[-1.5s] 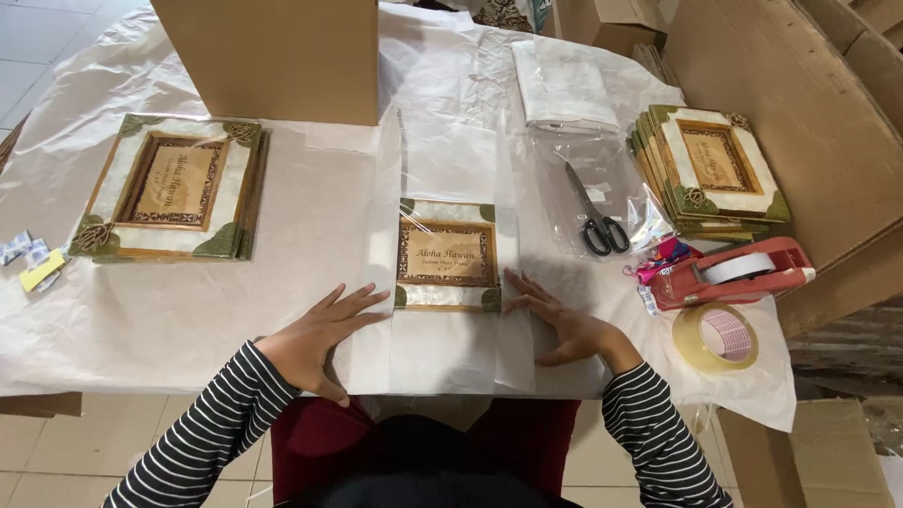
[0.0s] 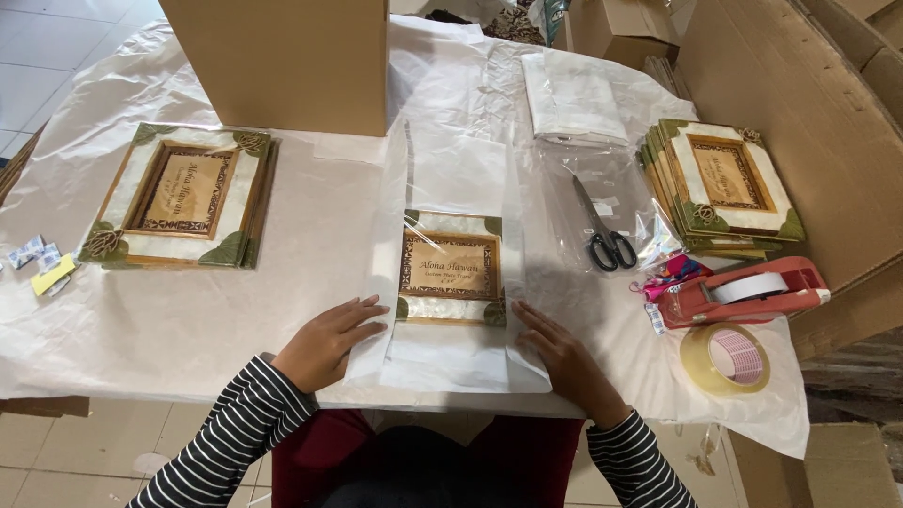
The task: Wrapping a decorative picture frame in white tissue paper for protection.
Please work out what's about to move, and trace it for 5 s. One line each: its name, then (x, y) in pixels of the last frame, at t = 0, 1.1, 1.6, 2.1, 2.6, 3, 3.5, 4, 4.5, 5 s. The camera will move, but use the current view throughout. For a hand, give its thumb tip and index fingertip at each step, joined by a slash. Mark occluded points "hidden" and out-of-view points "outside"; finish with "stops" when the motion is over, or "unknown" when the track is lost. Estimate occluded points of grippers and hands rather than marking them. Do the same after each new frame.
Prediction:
white tissue paper sheet: (450, 262) (451, 256) (453, 250) (451, 235) (453, 230) (456, 230) (452, 259) stops
left hand: (348, 337)/(383, 328) (377, 334)/(382, 325) (366, 330)/(387, 318) (377, 315)/(374, 317) (375, 287)/(374, 296) (377, 285)/(374, 287) (378, 341)/(375, 328) stops
right hand: (527, 346)/(514, 345) (516, 343)/(516, 336) (510, 352)/(514, 338) (522, 317)/(514, 307) (523, 285)/(516, 288) (527, 299)/(529, 299) (532, 345)/(523, 345) (534, 340)/(522, 345) (518, 354)/(523, 349) (513, 356)/(512, 329)

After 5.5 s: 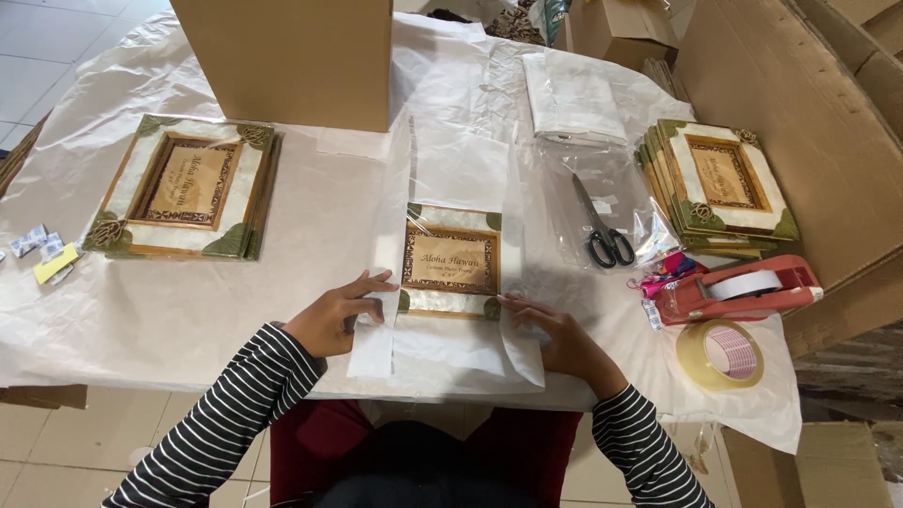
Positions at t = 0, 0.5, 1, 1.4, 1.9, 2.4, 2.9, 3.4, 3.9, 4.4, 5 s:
white tissue paper sheet: (451, 257) (454, 256) (453, 256) (453, 256) (453, 255) (454, 254) (452, 254) (451, 254) (452, 252) (453, 251) (452, 226)
left hand: (383, 336)/(379, 324) (387, 342)/(381, 327) (389, 342)/(381, 326) (391, 340)/(391, 315) (388, 341)/(392, 314) (389, 343)/(392, 313) (390, 343)/(398, 311) (390, 339)/(397, 308) (389, 338)/(391, 319) (383, 331)/(388, 323) (385, 292)/(375, 301)
right hand: (509, 354)/(512, 332) (507, 346)/(506, 326) (506, 344)/(509, 326) (503, 345)/(504, 327) (512, 340)/(510, 328) (506, 349)/(519, 260) (512, 339)/(498, 276) (503, 338)/(511, 304) (505, 339)/(508, 325) (509, 332)/(507, 324) (514, 296)/(513, 302)

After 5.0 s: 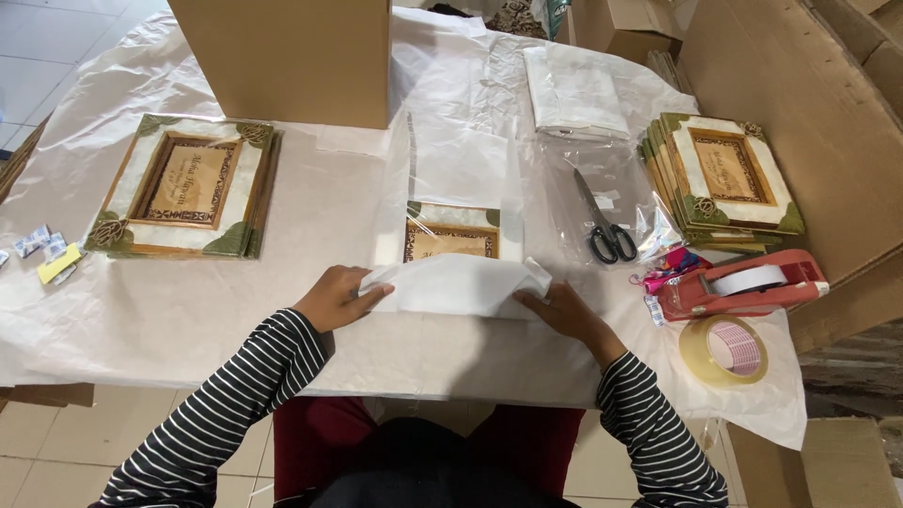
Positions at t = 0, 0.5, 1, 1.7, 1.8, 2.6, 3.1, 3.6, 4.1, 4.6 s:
left hand: (387, 290)/(376, 299) (384, 281)/(364, 302) (380, 267)/(373, 287) (380, 256)/(378, 272) (381, 255)/(378, 267) (388, 251)/(385, 239) (399, 239)/(387, 205) (411, 230)/(395, 193) (413, 216)/(395, 192) (420, 231)/(419, 221)
right hand: (515, 293)/(515, 300) (520, 271)/(523, 294) (519, 257)/(507, 264) (511, 248)/(501, 241) (507, 251)/(504, 237) (506, 248)/(510, 246) (501, 252)/(509, 215) (490, 252)/(505, 208) (491, 240)/(503, 207) (497, 239)/(498, 230)

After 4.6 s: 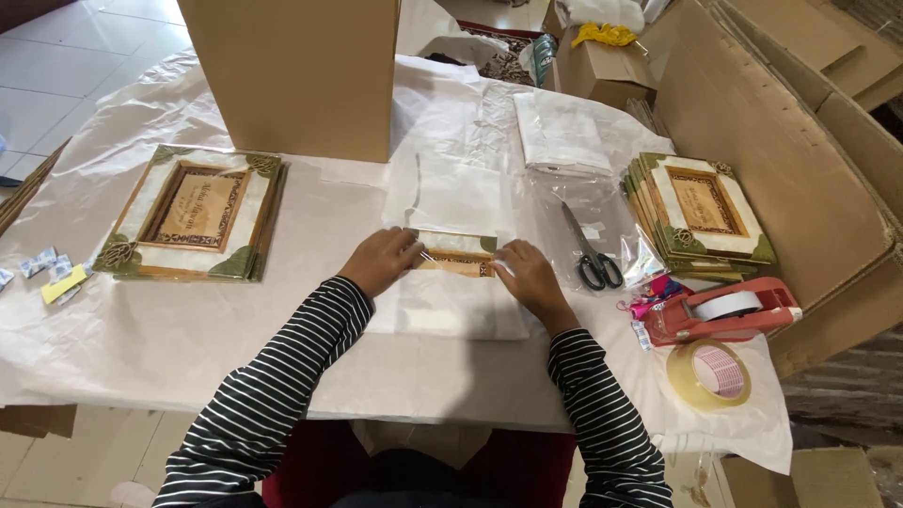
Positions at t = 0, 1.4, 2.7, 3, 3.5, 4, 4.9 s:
left hand: (420, 257)/(419, 247) (421, 268)/(401, 222) (468, 351)/(485, 313) (475, 355)/(497, 314) (478, 353)/(506, 304) (477, 352)/(504, 303) (481, 319)/(498, 297)
right hand: (492, 265)/(493, 257) (484, 291)/(502, 246) (481, 294)/(502, 235) (480, 283)/(502, 235) (504, 219)/(517, 204) (493, 233)/(497, 208) (500, 311)/(492, 249)

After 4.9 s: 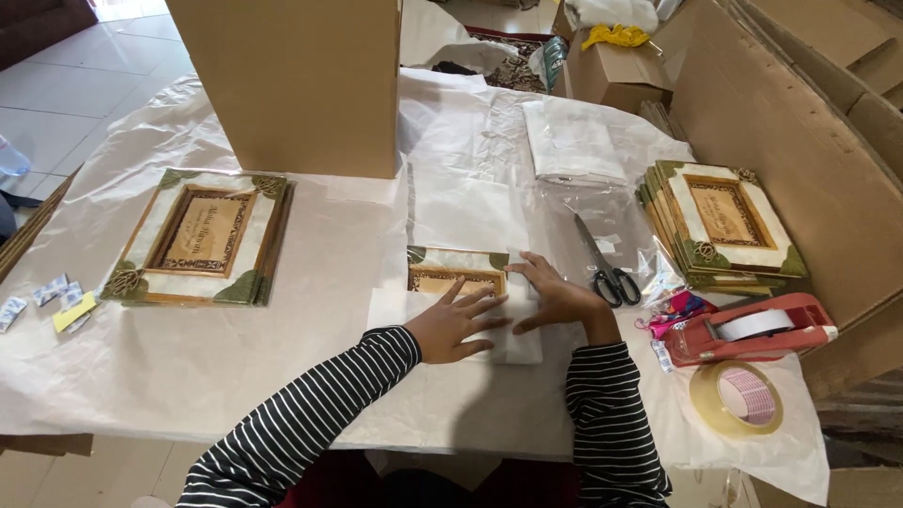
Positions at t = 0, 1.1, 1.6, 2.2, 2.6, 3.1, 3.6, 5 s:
left hand: (493, 346)/(510, 322) (428, 332)/(408, 241) (428, 328)/(409, 234) (416, 291)/(410, 230) (512, 367)/(520, 306) (523, 367)/(524, 305) (522, 358)/(525, 298) (487, 350)/(479, 281)
right hand: (512, 338)/(503, 271) (511, 338)/(519, 254) (513, 333)/(515, 253) (512, 331)/(514, 253) (512, 330)/(513, 252) (489, 268)/(515, 242) (469, 204)/(501, 189) (418, 224)/(415, 194)

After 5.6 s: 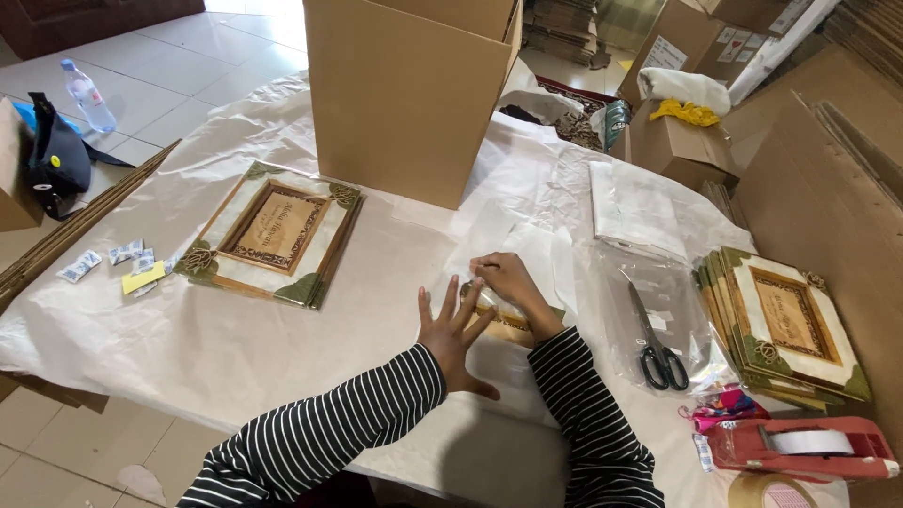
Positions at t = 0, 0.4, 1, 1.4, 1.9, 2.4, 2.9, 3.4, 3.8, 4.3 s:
white tissue paper sheet: (508, 308) (505, 308) (509, 309) (507, 310) (506, 303) (498, 297) (498, 297) (506, 335) (502, 340) (504, 347)
left hand: (500, 401)/(494, 311) (492, 398)/(483, 294) (493, 396)/(479, 292) (491, 395)/(479, 295) (491, 393)/(480, 294) (484, 390)/(463, 279) (477, 389)/(460, 285) (483, 391)/(464, 288) (447, 332)/(448, 287) (473, 318)/(449, 267)
right hand: (471, 269)/(471, 263) (472, 271)/(470, 260) (471, 257)/(465, 242) (441, 270)/(448, 259) (435, 241)/(466, 216) (463, 222)/(477, 201) (475, 198)/(478, 193) (453, 280)/(448, 274) (441, 340)/(439, 342) (437, 350)/(440, 353)

